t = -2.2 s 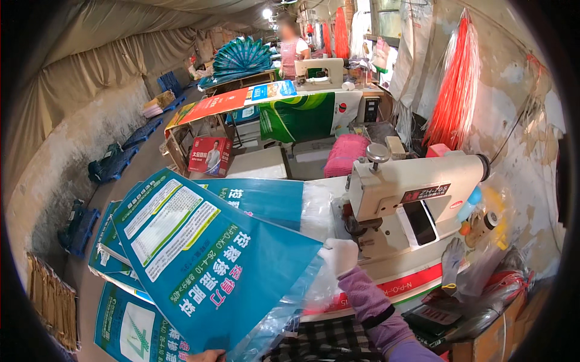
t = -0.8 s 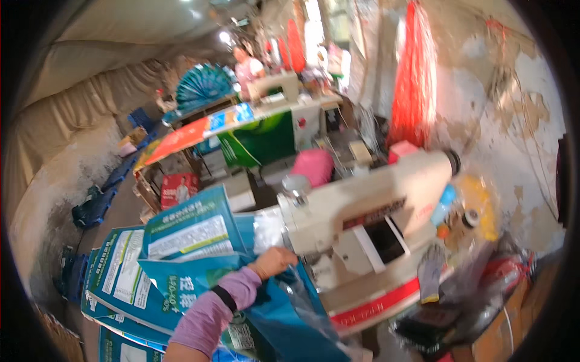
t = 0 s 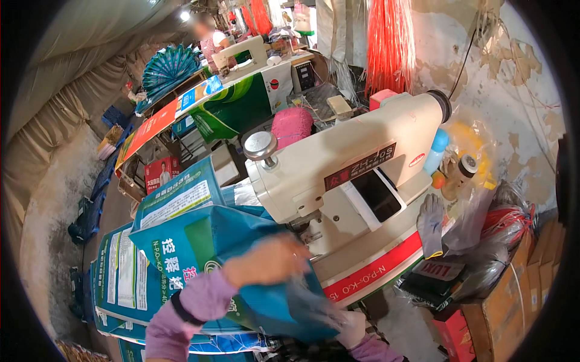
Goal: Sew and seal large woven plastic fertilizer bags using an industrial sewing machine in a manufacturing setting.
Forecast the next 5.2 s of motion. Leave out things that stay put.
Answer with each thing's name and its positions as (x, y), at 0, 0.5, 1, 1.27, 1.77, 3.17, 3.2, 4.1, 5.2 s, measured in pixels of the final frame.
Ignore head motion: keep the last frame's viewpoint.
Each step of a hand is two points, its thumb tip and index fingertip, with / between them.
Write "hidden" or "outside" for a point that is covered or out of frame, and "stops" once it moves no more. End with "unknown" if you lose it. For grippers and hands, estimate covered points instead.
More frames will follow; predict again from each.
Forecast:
teal woven fertilizer bag: (222, 249) (219, 252) (225, 257) (225, 265) (231, 235) (213, 273) (214, 273) (214, 275) (212, 261)
left hand: (304, 273)/(310, 258) (254, 319)/(266, 305) (292, 336)/(293, 335) (292, 356)/(290, 349) (251, 284)/(257, 277) (297, 324)/(293, 320) (300, 325)/(294, 322) (319, 337)/(322, 331) (283, 356)/(290, 354)
right hand: (330, 321)/(322, 310) (295, 267)/(290, 257) (293, 309)/(286, 295) (298, 327)/(303, 303) (308, 312)/(309, 282) (300, 337)/(291, 321) (299, 344)/(290, 328) (307, 306)/(313, 277) (297, 262)/(299, 236)

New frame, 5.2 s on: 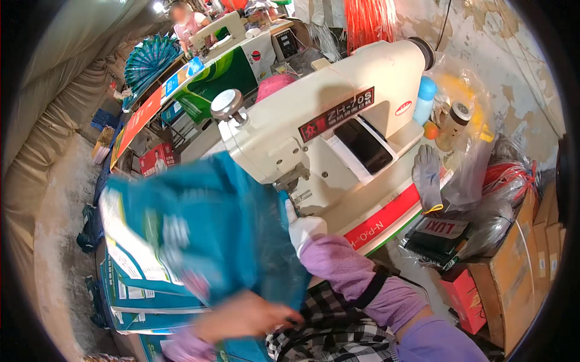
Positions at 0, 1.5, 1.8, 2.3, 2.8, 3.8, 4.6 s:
teal woven fertilizer bag: (204, 233) (193, 280) (176, 272) (154, 270) (150, 278) (137, 274) (176, 284)
left hand: (282, 326)/(290, 323) (256, 217)/(247, 206) (276, 237)/(269, 209) (265, 226)/(261, 215) (282, 233)/(281, 218) (296, 212)/(287, 201) (286, 204)/(264, 203)
right hand: (292, 226)/(292, 199) (319, 313)/(328, 313) (290, 240)/(295, 227) (271, 228)/(273, 222) (281, 237)/(281, 232) (316, 319)/(310, 310) (321, 315)/(337, 312)

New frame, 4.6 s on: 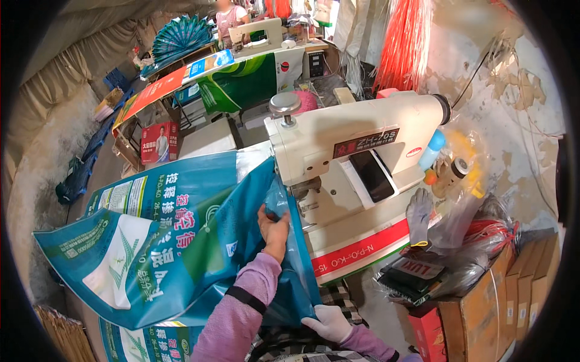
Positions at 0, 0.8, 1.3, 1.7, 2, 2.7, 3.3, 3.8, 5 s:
teal woven fertilizer bag: (179, 258) (170, 197) (126, 255) (80, 303) outside (116, 352) stops
teal woven fertilizer bag: (168, 188) (168, 188) (168, 188) (168, 188) (168, 188) (149, 225) stops
left hand: (287, 212)/(265, 206) (150, 265)/(152, 249) (182, 323)/(172, 323) outside/(169, 361) outside (260, 271)/(254, 261) (211, 247)/(207, 233) (235, 267)/(233, 252) (217, 256)/(212, 268)
right hand: (302, 320)/(315, 321) (258, 254)/(265, 254) (221, 199)/(225, 176) (203, 249)/(194, 247) (224, 322)/(213, 322) (249, 348)/(244, 342) (244, 243)/(250, 251) (230, 295)/(238, 266) (228, 300)/(233, 296)

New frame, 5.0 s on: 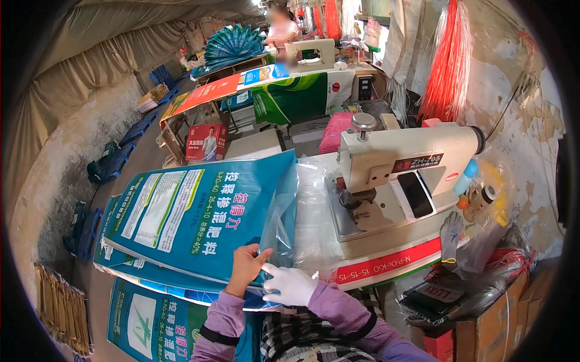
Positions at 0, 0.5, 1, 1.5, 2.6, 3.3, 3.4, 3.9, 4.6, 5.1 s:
teal woven fertilizer bag: (207, 213) (204, 220) (205, 237) (217, 243) (238, 222) (265, 238) (264, 239) (260, 200) (261, 212) (258, 218)
left hand: (270, 250)/(262, 261) (227, 264)/(226, 272) (234, 322)/(234, 314) (229, 331)/(229, 331) (293, 189)/(304, 184) (317, 206)/(329, 207) (312, 206)/(325, 207) (302, 232)/(309, 224) (316, 288)/(323, 294) (310, 322)/(313, 317)
right hand: (273, 293)/(278, 289) (318, 248)/(322, 251) (282, 243)/(284, 241) (322, 231)/(326, 216) (338, 291)/(340, 277) (357, 302)/(356, 296) (364, 301)/(357, 301) (348, 256)/(345, 248) (327, 285)/(324, 270) (328, 283)/(336, 265)

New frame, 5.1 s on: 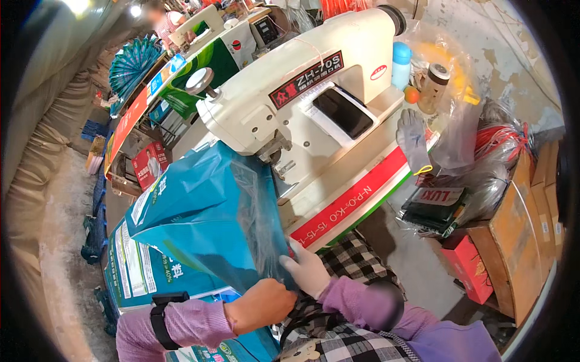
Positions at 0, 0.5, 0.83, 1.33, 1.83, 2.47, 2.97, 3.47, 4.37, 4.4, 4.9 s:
teal woven fertilizer bag: (207, 217) (196, 200) (171, 202) (178, 217) (178, 216) (181, 229) (202, 225) (195, 222) (215, 202) (217, 200) (204, 195)
left hand: (284, 306)/(286, 298) (239, 289)/(234, 288) (301, 259)/(298, 245) (295, 283)/(287, 279) (283, 290)/(275, 286) (323, 287)/(323, 273) (317, 292)/(291, 277) (299, 263)/(296, 259) (240, 260)/(253, 237) (248, 267)/(263, 241) (127, 183)/(134, 155)
right hand: (284, 258)/(287, 233) (293, 210)/(284, 187) (289, 210)/(290, 188) (295, 240)/(298, 214) (306, 224)/(301, 217) (308, 230)/(300, 217) (306, 253)/(292, 240) (285, 278)/(278, 254) (290, 225)/(286, 195) (287, 216)/(281, 187) (284, 205)/(276, 178)

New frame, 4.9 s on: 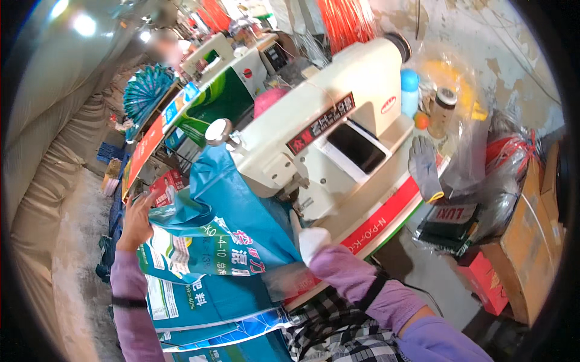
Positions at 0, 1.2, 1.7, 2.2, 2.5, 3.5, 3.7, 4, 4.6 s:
teal woven fertilizer bag: (227, 231) (223, 284) (224, 291) (219, 260) (194, 251) outside outside outside outside
left hand: (151, 219)/(156, 192) (289, 246)/(281, 228) (305, 239)/(296, 224) (212, 335)/(203, 310) (192, 307)/(184, 293) outside outside outside (288, 279)/(283, 275)
right hand: (303, 237)/(295, 212) (314, 329)/(335, 323) (327, 326)/(345, 321) (317, 301)/(326, 291) (246, 291)/(251, 285) (257, 336)/(246, 339) (279, 335)/(268, 338) (276, 352)/(264, 346) outside

